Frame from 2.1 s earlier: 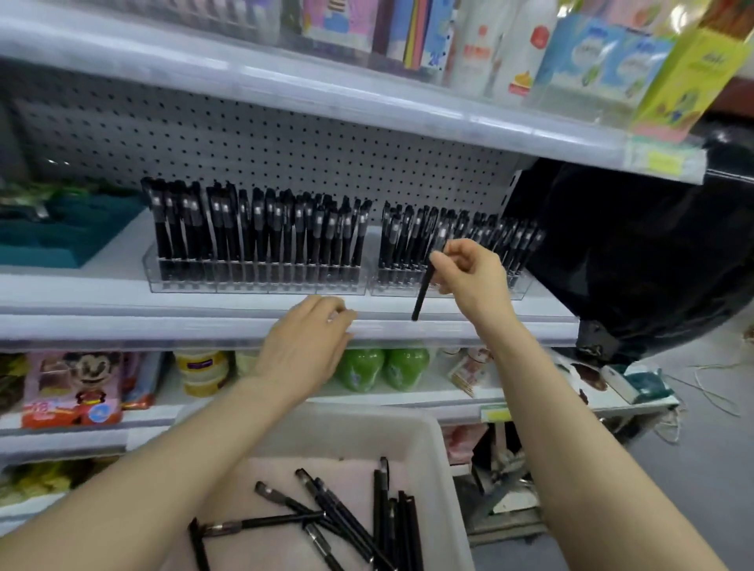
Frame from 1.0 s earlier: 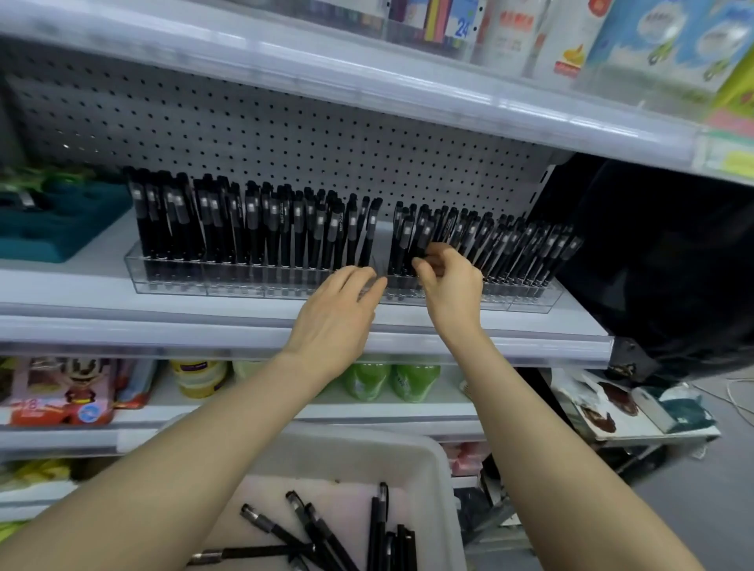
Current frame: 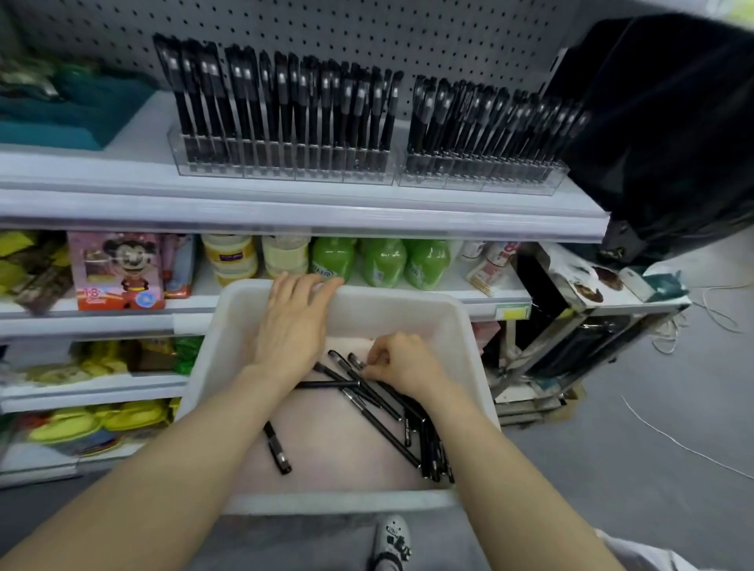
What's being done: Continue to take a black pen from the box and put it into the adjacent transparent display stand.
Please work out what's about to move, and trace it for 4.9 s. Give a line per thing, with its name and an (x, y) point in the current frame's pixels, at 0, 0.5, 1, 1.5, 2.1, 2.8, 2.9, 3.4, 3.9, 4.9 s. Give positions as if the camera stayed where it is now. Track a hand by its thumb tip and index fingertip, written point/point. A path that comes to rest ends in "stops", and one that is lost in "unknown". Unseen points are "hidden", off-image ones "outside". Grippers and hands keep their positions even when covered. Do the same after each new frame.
black pen: (385, 387) (385, 361) (476, 165) (474, 93) (454, 122) hidden hidden hidden hidden hidden
black pen: (364, 385) (364, 385) (364, 385) (364, 385) (364, 385) (364, 385) (364, 385) (373, 381) (427, 274) (461, 124)
left hand: (314, 314)/(332, 279) (313, 313)/(333, 278) (372, 220)/(378, 199) (387, 194)/(403, 153) (389, 192)/(403, 152) (325, 298)/(332, 275) (322, 310)/(329, 277) (323, 316)/(331, 280) (377, 238)/(372, 231) (395, 192)/(408, 154)
right hand: (361, 374)/(372, 367) (366, 346)/(373, 338) (483, 136)/(487, 144) (477, 75)/(478, 72) (450, 128)/(451, 126) (378, 297)/(374, 297) (360, 337)/(361, 338) (365, 369)/(367, 368) (424, 272)/(421, 265) (458, 134)/(458, 134)

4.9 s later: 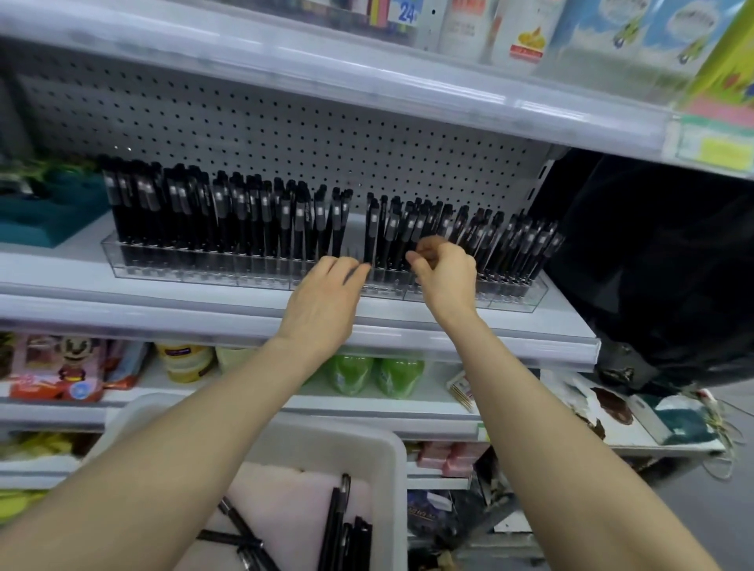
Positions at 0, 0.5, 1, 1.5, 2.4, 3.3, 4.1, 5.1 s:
black pen: (222, 538) (222, 538) (222, 538) (210, 535) (364, 368) (433, 243) hidden hidden
black pen: (250, 538) (250, 538) (250, 538) (250, 538) (250, 538) (250, 538) (250, 538) (281, 523)
left hand: (343, 304)/(359, 266) (326, 327)/(336, 292) (241, 429)/(259, 401) (229, 437)/(256, 402) (297, 345)/(307, 322) (337, 306)/(362, 267) (293, 360)/(303, 332) (231, 444)/(255, 403)
right hand: (413, 250)/(416, 248) (418, 270)/(421, 260) (317, 408)/(315, 407) (214, 543)/(219, 529) (358, 373)/(362, 378) (429, 250)/(430, 250) (395, 314)/(395, 310) (276, 511)/(278, 508)

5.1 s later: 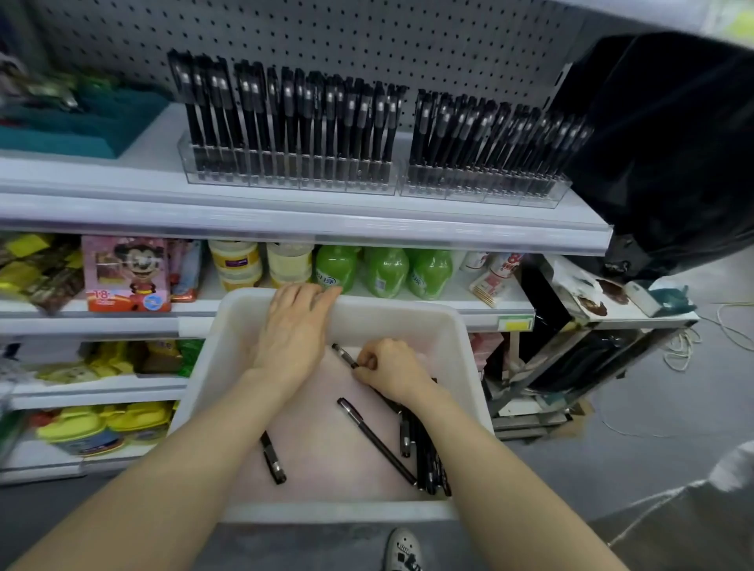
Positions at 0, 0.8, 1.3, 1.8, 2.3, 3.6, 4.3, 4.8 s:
black pen: (366, 378) (471, 198) (501, 125) (485, 144) hidden hidden hidden hidden
black pen: (406, 383) (406, 383) (406, 383) (406, 383) (406, 383) (400, 381) (512, 168) (510, 119)
left hand: (315, 323)/(332, 289) (399, 202)/(410, 174) (403, 204)/(419, 169) (407, 201)/(420, 166) (391, 239)/(399, 213) (345, 313)/(353, 294) (413, 191)/(418, 161) (406, 198)/(417, 167)
right hand: (359, 372)/(359, 370) (477, 194)/(482, 184) (505, 120)/(509, 117) (479, 150)/(479, 148) (471, 185)/(474, 173) (381, 347)/(387, 342) (523, 148)/(534, 140) (519, 100)/(519, 96)

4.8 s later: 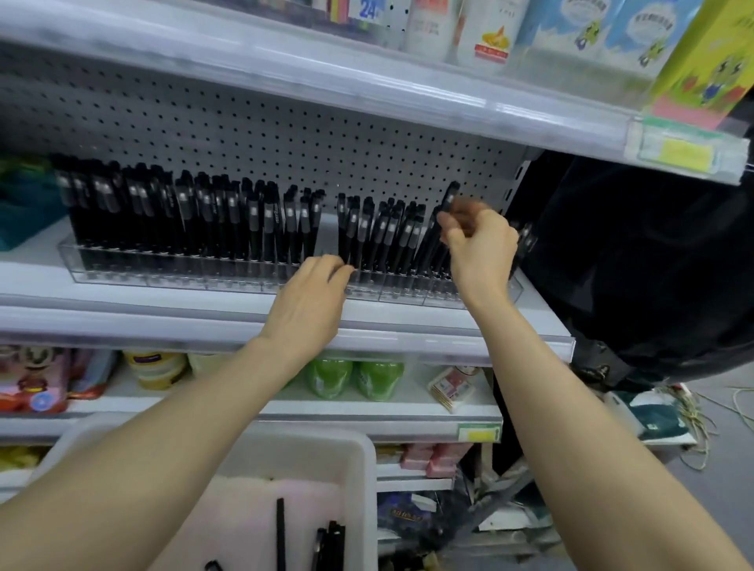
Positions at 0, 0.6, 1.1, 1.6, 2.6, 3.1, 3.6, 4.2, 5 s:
black pen: (437, 227) (427, 246) hidden hidden hidden hidden hidden hidden hidden
black pen: (280, 537) (280, 537) (280, 537) outside (359, 363) (475, 244) (438, 250) hidden hidden
black pen: (213, 566) (213, 566) (213, 566) (213, 566) (213, 566) (213, 566) (213, 566) (213, 566) outside
left hand: (328, 303)/(341, 270) (329, 302)/(343, 268) (289, 360)/(298, 328) (192, 452)/(214, 408) (308, 386)/(305, 382) (350, 302)/(360, 266) (336, 312)/(358, 273) (287, 376)/(294, 342) (192, 459)/(219, 409)
right hand: (443, 210)/(447, 205) (427, 243)/(429, 242) (391, 304)/(394, 295) (275, 531)/(288, 517) (358, 367)/(383, 354) (483, 234)/(481, 241) (438, 251)/(437, 253) (370, 340)/(372, 331) outside

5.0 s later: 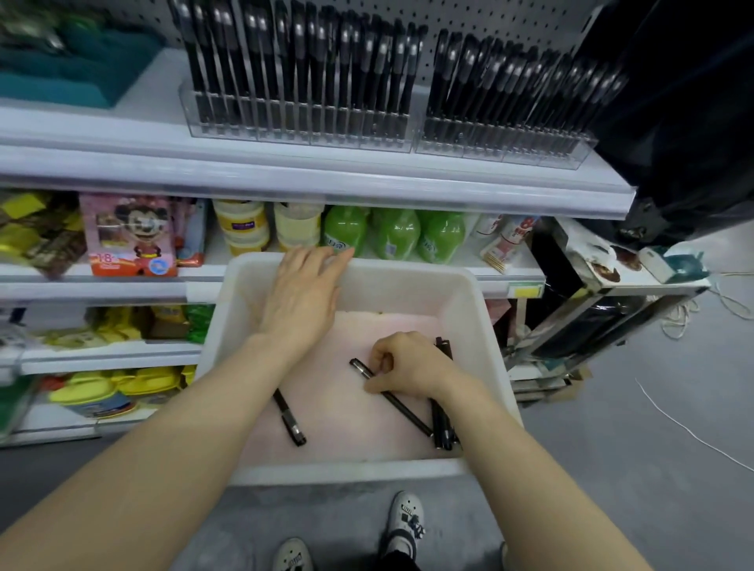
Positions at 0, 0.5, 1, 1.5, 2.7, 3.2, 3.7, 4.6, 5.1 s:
black pen: (392, 398) (390, 329) (487, 183) (567, 73) hidden hidden hidden hidden hidden
black pen: (285, 410) (285, 410) (285, 410) (285, 410) (285, 410) (299, 366) (358, 294) (593, 106) (587, 66)
left hand: (330, 287)/(342, 249) (325, 278)/(342, 242) (414, 199)/(418, 176) (468, 149)/(468, 121) (303, 275)/(315, 243) (301, 275)/(314, 241) (311, 263)/(321, 233) (493, 152)/(505, 130) (467, 147)/(482, 128)
right hand: (369, 388)/(374, 375) (379, 314)/(383, 308) (500, 159)/(504, 157) (584, 56)/(584, 50) (356, 299)/(357, 294) (302, 378)/(314, 367) (372, 300)/(365, 308) (594, 105)/(592, 105) (585, 56)/(584, 52)

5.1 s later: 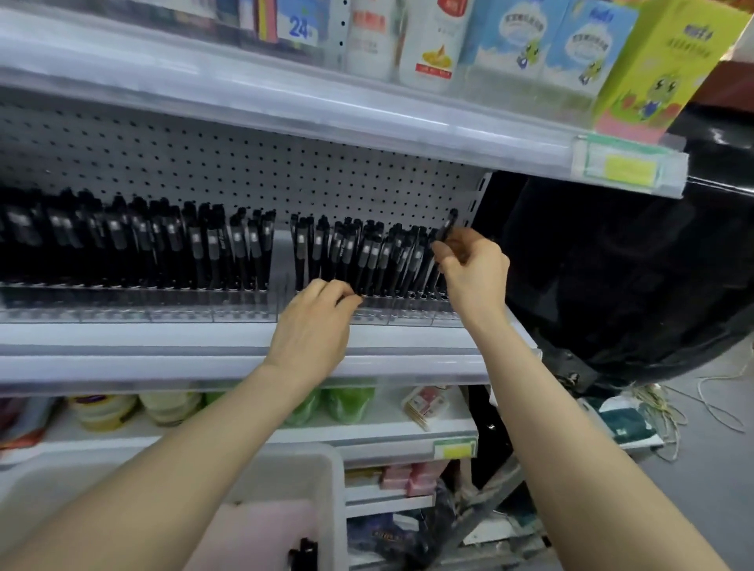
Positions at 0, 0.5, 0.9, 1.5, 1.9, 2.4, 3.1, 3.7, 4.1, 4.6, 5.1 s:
black pen: (437, 252) (426, 267) hidden hidden hidden hidden hidden hidden hidden hidden hidden
black pen: hidden hidden hidden hidden hidden hidden outside (284, 521) (321, 387) (420, 305) (437, 269)
bunch of black pens: (304, 556) (304, 556) (304, 556) (304, 556) outside outside outside stops
left hand: (337, 319)/(353, 298) (336, 321)/(352, 299) (313, 351)/(330, 327) (218, 491)/(235, 438) (217, 499)/(236, 438) (216, 493)/(237, 435) (213, 489)/(238, 437) (222, 461)/(240, 429) (302, 413)/(300, 422) (367, 320)/(360, 273) (336, 333)/(342, 298)
right hand: (441, 239)/(444, 232) (420, 271)/(421, 271) (411, 301)/(413, 291) (285, 518)/(293, 507) outside/(279, 556) (268, 564)/(277, 541) (265, 563)/(271, 534) (268, 481)/(270, 472) (341, 373)/(355, 356) (424, 314)/(425, 305) (434, 274)/(435, 278)

